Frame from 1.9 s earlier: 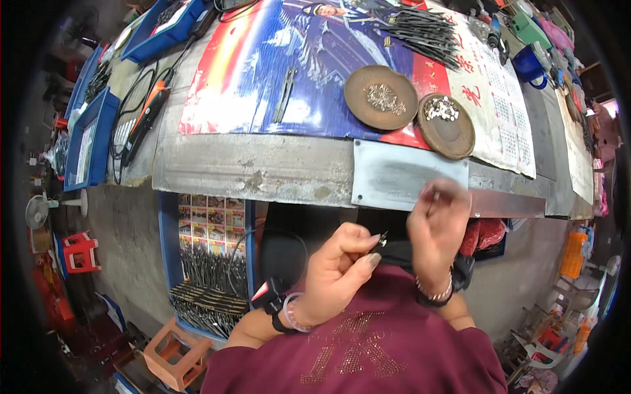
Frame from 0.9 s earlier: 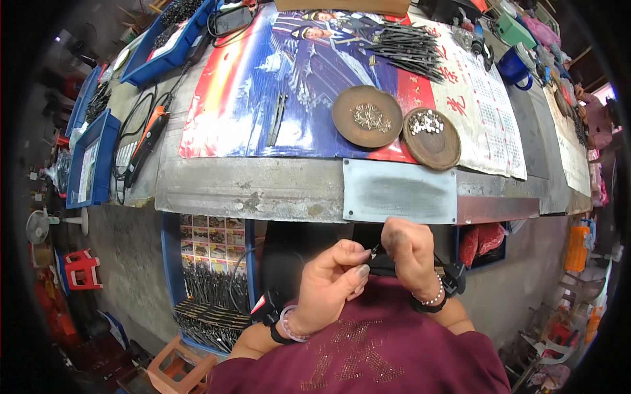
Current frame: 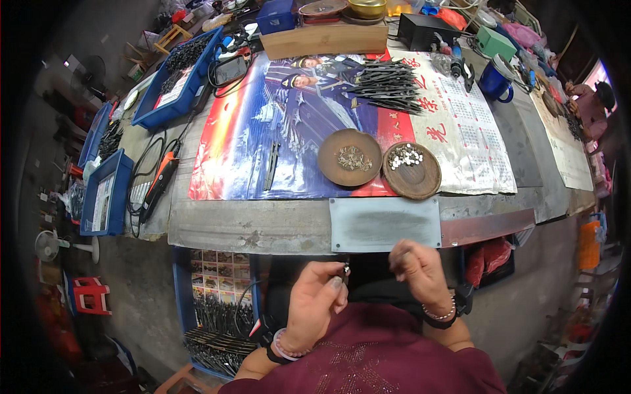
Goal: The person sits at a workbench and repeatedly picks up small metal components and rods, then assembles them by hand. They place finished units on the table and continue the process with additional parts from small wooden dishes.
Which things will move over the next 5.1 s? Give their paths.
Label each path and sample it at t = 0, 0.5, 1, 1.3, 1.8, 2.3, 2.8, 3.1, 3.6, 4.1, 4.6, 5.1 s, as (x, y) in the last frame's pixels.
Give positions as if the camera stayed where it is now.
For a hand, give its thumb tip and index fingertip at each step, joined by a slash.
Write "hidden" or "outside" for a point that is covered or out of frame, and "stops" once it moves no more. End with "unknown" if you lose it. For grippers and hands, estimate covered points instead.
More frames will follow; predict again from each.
black plastic rod with metal fitting: (346, 271) (344, 255) (408, 229) hidden hidden hidden (394, 260) (393, 267) (391, 267) (384, 267) stops
left hand: (338, 282)/(340, 265) (338, 262)/(339, 244) (400, 233)/(411, 226) (402, 232)/(417, 224) (370, 236)/(385, 226) (374, 238)/(385, 225) (379, 275)/(386, 256) (387, 276)/(392, 256) (384, 281)/(388, 262) (377, 276)/(380, 257) (374, 278)/(377, 258) (381, 279)/(383, 259)
right hand: (402, 254)/(397, 269) (458, 224)/(447, 239) (458, 221)/(448, 231) (451, 231)/(447, 235) (448, 229)/(442, 236) (445, 222)/(440, 229) (393, 254)/(399, 249) (390, 254)/(396, 258) (387, 261)/(403, 254) (394, 251)/(387, 260) (385, 263)/(386, 261) (393, 254)/(385, 261)

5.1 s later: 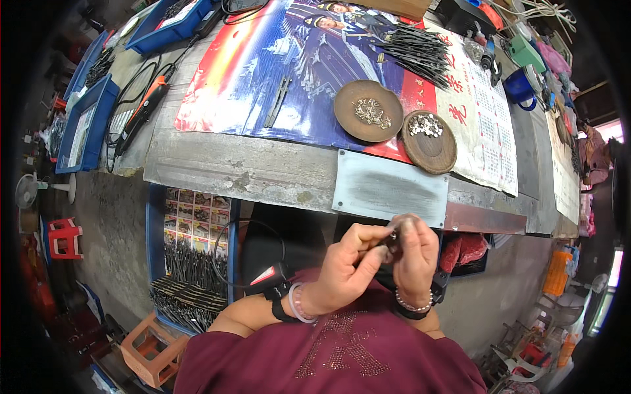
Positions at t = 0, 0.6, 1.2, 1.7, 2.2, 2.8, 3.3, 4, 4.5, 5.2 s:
black plastic rod with metal fitting: (390, 239) (379, 228) (384, 242) (392, 240) (383, 228) (354, 210) (267, 88) (274, 97) stops
left hand: (383, 251)/(390, 229) (366, 243)/(378, 221) (373, 255)/(386, 224) (378, 252)/(390, 224) (366, 243)/(381, 215) (344, 222)/(356, 193) (263, 90)/(263, 75) outside/(497, 335) outside/(517, 256) outside/(481, 225)
right hand: (401, 226)/(389, 231) (377, 235)/(379, 230) (382, 239)/(391, 236) (396, 232)/(396, 231) (376, 239)/(384, 230) (420, 224)/(402, 222) (427, 201)/(425, 202) (437, 203)/(431, 201) stops

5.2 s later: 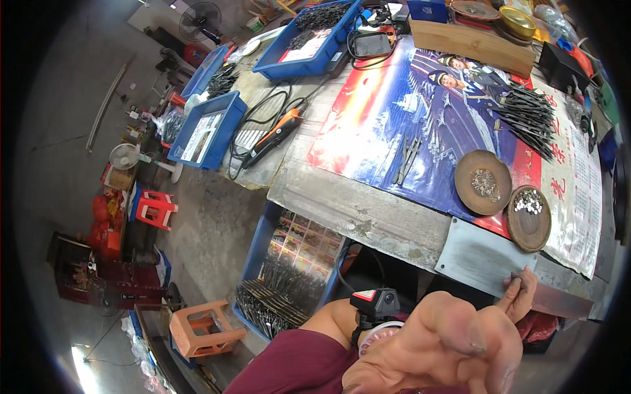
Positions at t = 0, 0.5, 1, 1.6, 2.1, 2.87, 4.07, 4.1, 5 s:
black plastic rod: hidden hidden hidden hidden hidden hidden (484, 286) (484, 288) (450, 288)
left hand: outside/(506, 323) outside/(485, 314) (416, 184)/(403, 150) (392, 167)/(395, 141) (394, 165)/(401, 143) (517, 142)/(519, 137) (470, 292)/(473, 288) (467, 296)/(471, 293) (442, 300)/(460, 275)
right hand: (518, 280)/(515, 277) (518, 280)/(515, 276) (511, 281)/(509, 277) (508, 281)/(507, 279) (503, 280)/(505, 276) (486, 287)/(493, 282) (495, 289)/(497, 278) (493, 290)/(495, 278) (484, 278)/(480, 276)

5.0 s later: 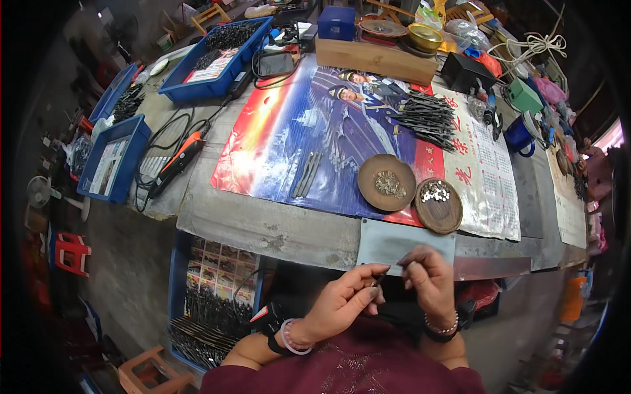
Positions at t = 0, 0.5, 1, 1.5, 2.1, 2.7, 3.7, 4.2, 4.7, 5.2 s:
black plastic rod: (378, 282) (362, 286) (352, 281) (350, 276) (357, 281) (354, 281) (356, 280) (357, 282) stops
left hand: (373, 294)/(383, 268) (357, 296)/(370, 278) (349, 290)/(358, 272) (346, 287)/(356, 269) (352, 290)/(364, 274) (350, 291)/(359, 273) (352, 289)/(362, 272) (352, 291)/(363, 274) (355, 293)/(367, 276) (356, 295)/(367, 278)
right hand: (408, 264)/(404, 264) (413, 199)/(416, 191) (412, 176)/(412, 178) (405, 173)/(407, 178) (397, 175)/(399, 178) (399, 162)/(400, 167) (393, 184)/(398, 178) (400, 177)/(401, 175) (397, 174)/(397, 173) (402, 174)/(398, 169)

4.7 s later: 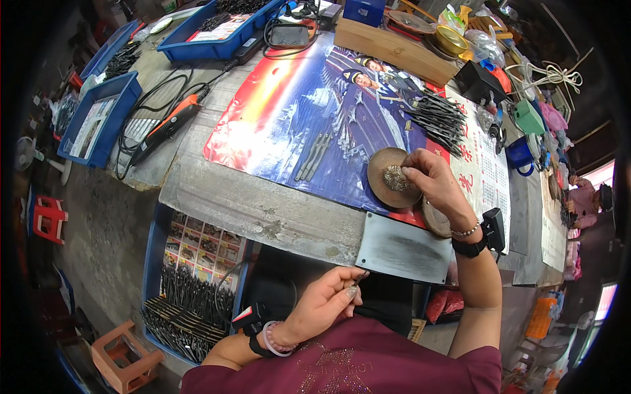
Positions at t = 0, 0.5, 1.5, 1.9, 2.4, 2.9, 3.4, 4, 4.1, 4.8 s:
black plastic rod: (358, 280) (359, 282) (376, 305) (382, 318) (377, 325) (384, 307) (387, 303) (389, 305) (387, 305) (377, 301)
small metal hinge pin: (402, 168) (406, 166) (377, 300) (383, 315) hidden hidden hidden hidden hidden hidden
left hand: (353, 290)/(365, 273) (354, 292)/(366, 275) (370, 310)/(369, 302) (375, 321)/(370, 314) (378, 329)/(371, 324) (371, 314)/(378, 306) (376, 303)/(388, 289) (381, 304)/(396, 295) (379, 303)/(394, 294) (368, 298)/(382, 291)
right hand: (406, 171)/(406, 170) (411, 171)/(407, 166) (378, 291)/(376, 288) (384, 313)/(382, 311) (387, 327)/(386, 320) (389, 303)/(390, 300) (388, 317)/(396, 305) (430, 282)/(427, 277) (430, 275)/(429, 271) (450, 242)/(452, 237)

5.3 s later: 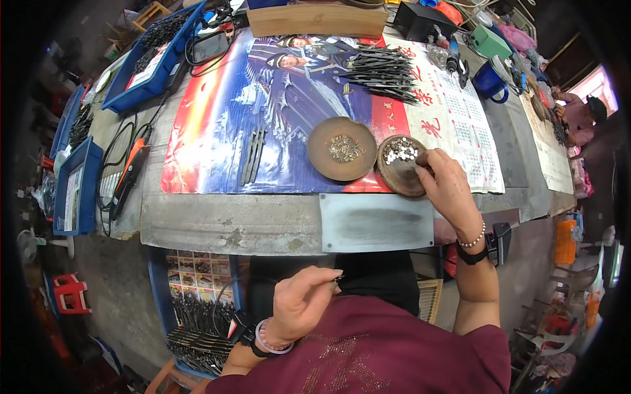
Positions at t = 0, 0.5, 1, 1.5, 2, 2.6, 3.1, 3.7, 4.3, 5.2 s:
black plastic rod: (337, 282) (340, 280) (342, 268) (316, 248) (333, 279) (365, 283) (372, 293) (362, 290) (368, 289) (349, 294)
small silver metal cap: hidden hidden (403, 220) hidden hidden (366, 289) (376, 291) (364, 288) hidden hidden
left hand: (331, 282)/(338, 270) (332, 282)/(340, 269) (335, 276)/(343, 261) (318, 256)/(323, 242) (335, 278)/(341, 265) (361, 293)/(368, 273) (364, 304)/(375, 292) (355, 301)/(360, 291) (357, 301)/(368, 288) (349, 299)/(344, 297)
right hand: (422, 169)/(424, 164) (411, 162)/(416, 159) (407, 213)/(410, 209) (397, 217)/(406, 211) (403, 219)/(409, 212) (369, 291)/(378, 288) (374, 299)/(381, 291) (361, 292)/(365, 288) (358, 294)/(359, 296) (351, 282)/(376, 246)

